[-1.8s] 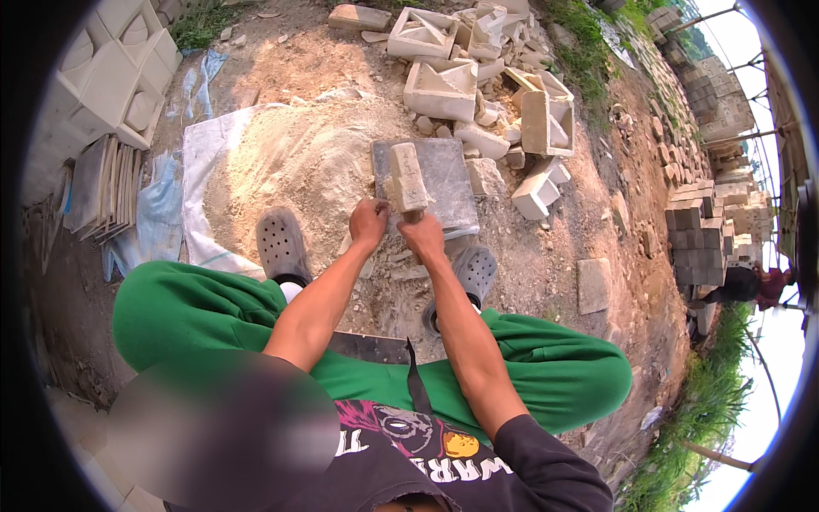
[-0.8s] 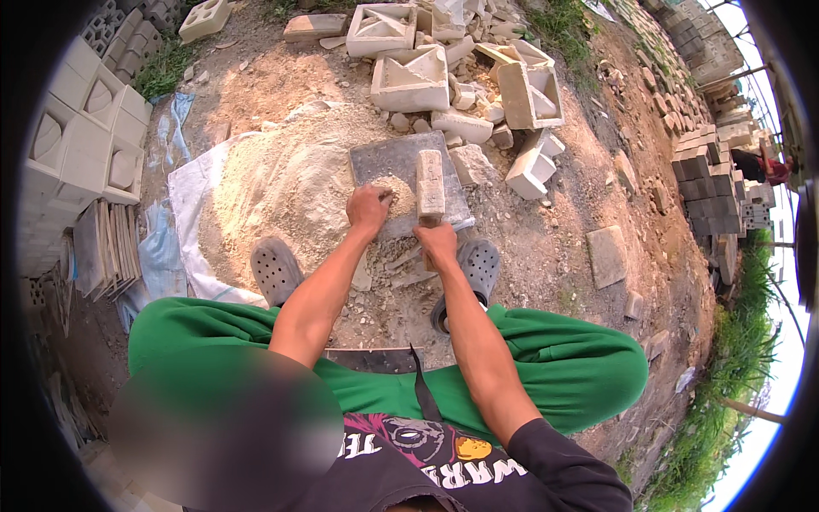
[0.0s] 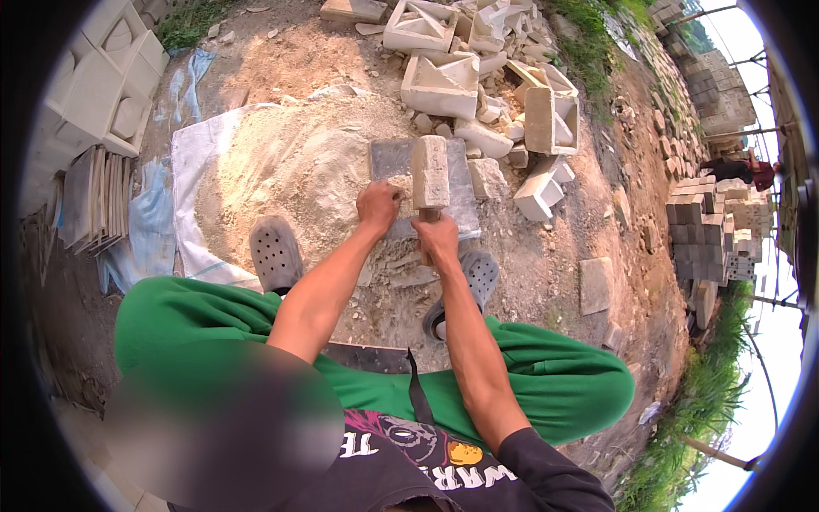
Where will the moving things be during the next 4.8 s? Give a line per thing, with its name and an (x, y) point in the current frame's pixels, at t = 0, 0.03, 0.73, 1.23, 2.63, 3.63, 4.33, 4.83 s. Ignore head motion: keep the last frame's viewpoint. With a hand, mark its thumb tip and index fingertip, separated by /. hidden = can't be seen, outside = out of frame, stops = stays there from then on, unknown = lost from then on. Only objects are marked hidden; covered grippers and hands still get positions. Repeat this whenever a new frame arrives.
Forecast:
wooden block-headed mallet: (430, 173) (434, 169) (425, 179) (423, 179) (413, 172) (441, 163) (437, 168) (429, 171)
left hand: (400, 197)/(402, 194) (401, 196)/(402, 193) (405, 197)/(404, 194) (402, 197)/(401, 193) (368, 193)/(368, 191) (405, 192)/(406, 187) (399, 194)/(399, 192) (400, 194)/(400, 191)

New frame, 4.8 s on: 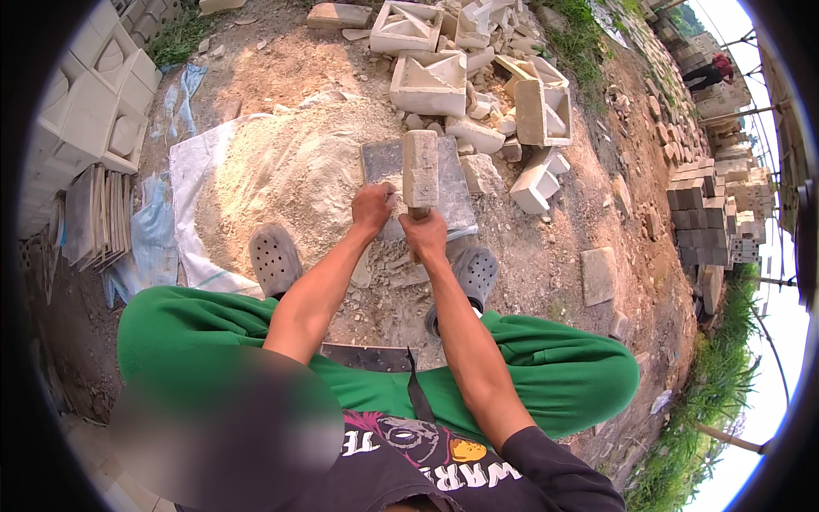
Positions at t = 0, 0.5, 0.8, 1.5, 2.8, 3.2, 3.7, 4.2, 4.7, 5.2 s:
wooden block-headed mallet: (420, 170) (414, 173) (415, 169) (410, 185) (419, 181) (415, 185) (414, 183) (413, 180) (398, 185) (441, 189)
left hand: (393, 195)/(393, 192) (365, 212)/(362, 207) (366, 213)/(362, 206) (364, 200)/(357, 198) (397, 198)/(396, 195) (397, 198)/(396, 197) (390, 197)/(390, 194) (364, 227)/(362, 219) (368, 237)/(361, 227) (387, 194)/(380, 194)
right hand: (405, 214)/(411, 219) (403, 218)/(414, 219) (401, 222)/(410, 224) (404, 231)/(417, 232) (410, 227)/(420, 232) (408, 228)/(419, 233) (409, 228)/(421, 232) (409, 227)/(417, 233) (395, 236)/(407, 237) (420, 233)/(432, 238)

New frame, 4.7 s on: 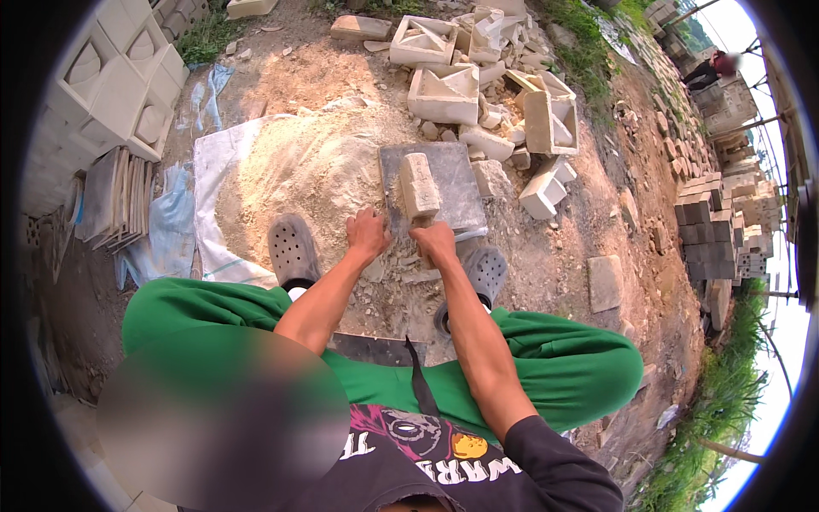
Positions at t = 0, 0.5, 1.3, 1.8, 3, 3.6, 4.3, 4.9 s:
wooden block-headed mallet: (418, 187) (459, 192) (445, 178) (442, 175) (448, 168) (433, 185) (438, 182) (447, 172)
left hand: (387, 234)/(381, 224) (408, 194)/(401, 193) (417, 197)/(420, 193) (417, 200)/(418, 195) stops
right hand: (413, 234)/(425, 237) (438, 233)/(448, 240) (430, 221)/(439, 224) (431, 215)/(439, 224) (430, 212)/(440, 213) (427, 223)/(435, 228) (424, 223)/(435, 225) (432, 215)/(444, 220)

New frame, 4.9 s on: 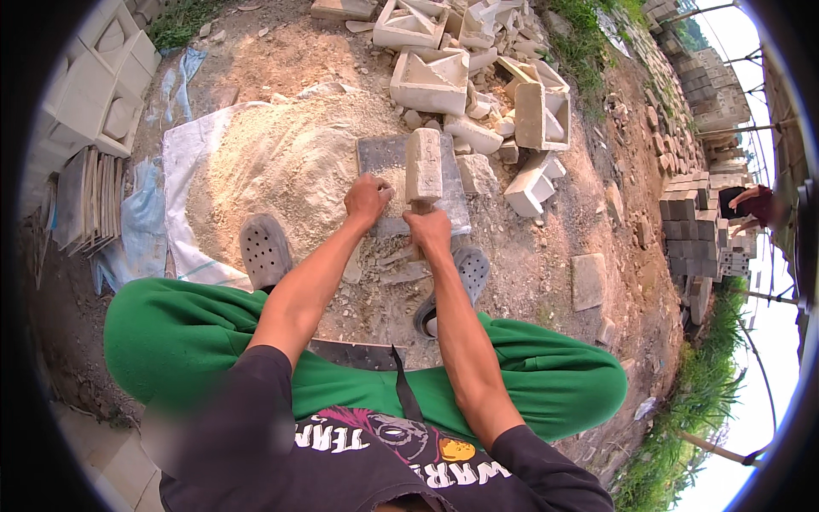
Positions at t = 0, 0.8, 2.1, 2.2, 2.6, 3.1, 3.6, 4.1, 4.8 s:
wooden block-headed mallet: (424, 166) (407, 170) (428, 181) (431, 185) (435, 189) (429, 186) (430, 187) (430, 191) (438, 164)
flat beige stone fragment: (352, 266) (352, 266) (352, 266) (352, 266) (352, 266) (345, 239) (320, 235) (379, 203) (390, 193)
left hand: (392, 192)/(387, 190) (385, 201)/(381, 197) (359, 232)/(346, 224) (367, 244)/(356, 232) (368, 245)/(365, 237) (356, 257)/(325, 234) (336, 252)/(305, 230) (381, 223)/(367, 185) (380, 218)/(369, 180)
right hand: (408, 214)/(420, 217) (399, 218)/(407, 223) (407, 224)/(415, 234) (409, 225)/(415, 236) (411, 228)/(420, 238) (408, 230)/(418, 235) (406, 228)/(414, 232) (407, 229)/(415, 235) (415, 208)/(422, 212)

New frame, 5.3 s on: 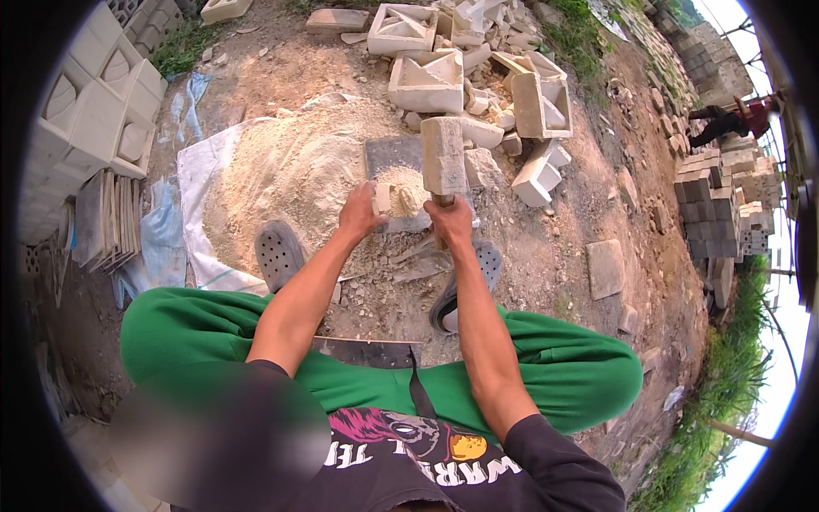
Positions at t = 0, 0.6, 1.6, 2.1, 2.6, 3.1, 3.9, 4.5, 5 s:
wooden block-headed mallet: (443, 157) (443, 179) (436, 191) (463, 200) (482, 199) (484, 212) (452, 189) (449, 182) (421, 178)
flat beige stone fragment: (384, 198) hidden (394, 190) (394, 190) (394, 190) (394, 190) (402, 192) (392, 196) (387, 194)
left hand: (385, 219)/(375, 186) (377, 223)/(349, 194) (390, 193)/(382, 187) (380, 171)/(368, 169) (387, 200)/(379, 194) (387, 191)/(377, 181) (394, 207)/(398, 188) (381, 206)/(390, 199) (388, 200)/(386, 200)
right hand: (427, 205)/(432, 209) (425, 223)/(431, 226) (418, 232)/(425, 241) (432, 232)/(436, 234) (449, 223)/(451, 227) (443, 221)/(445, 225) (430, 234)/(434, 237) (422, 216)/(428, 224) (412, 220)/(420, 224)

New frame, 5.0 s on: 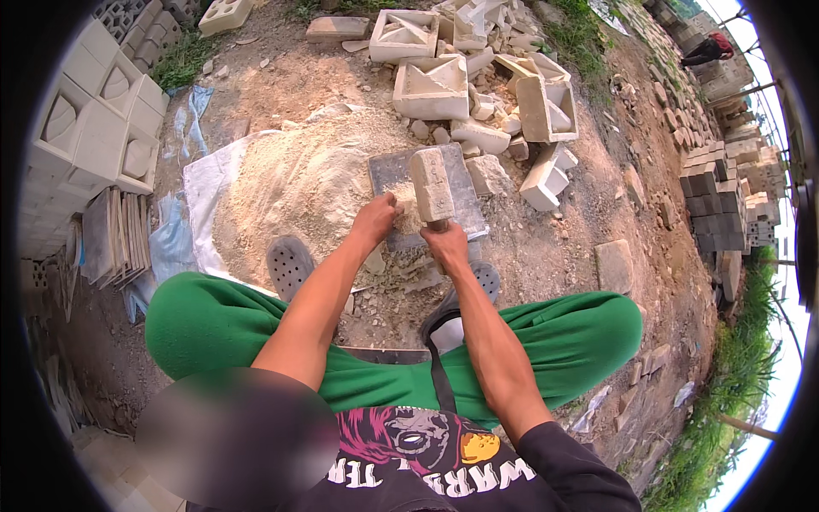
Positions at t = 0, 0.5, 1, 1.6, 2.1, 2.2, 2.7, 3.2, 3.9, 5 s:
wooden block-headed mallet: (431, 187) (426, 175) (422, 182) (447, 193) (453, 202) (453, 202) (452, 204) (452, 202) (426, 193) (424, 192)
flat beige stone fragment: (398, 205) (399, 202) (401, 199) (405, 204) (407, 209) (409, 208) (412, 218) (408, 209) (403, 212) (398, 209)
right hand: (423, 230)/(431, 232) (421, 225)/(430, 225) (419, 228)/(428, 228) (433, 234)/(444, 232) (437, 243)/(448, 245) (438, 241)/(447, 245) (436, 242)/(445, 245) (434, 243)/(443, 245) (419, 234)/(431, 234) (420, 235)/(428, 238)

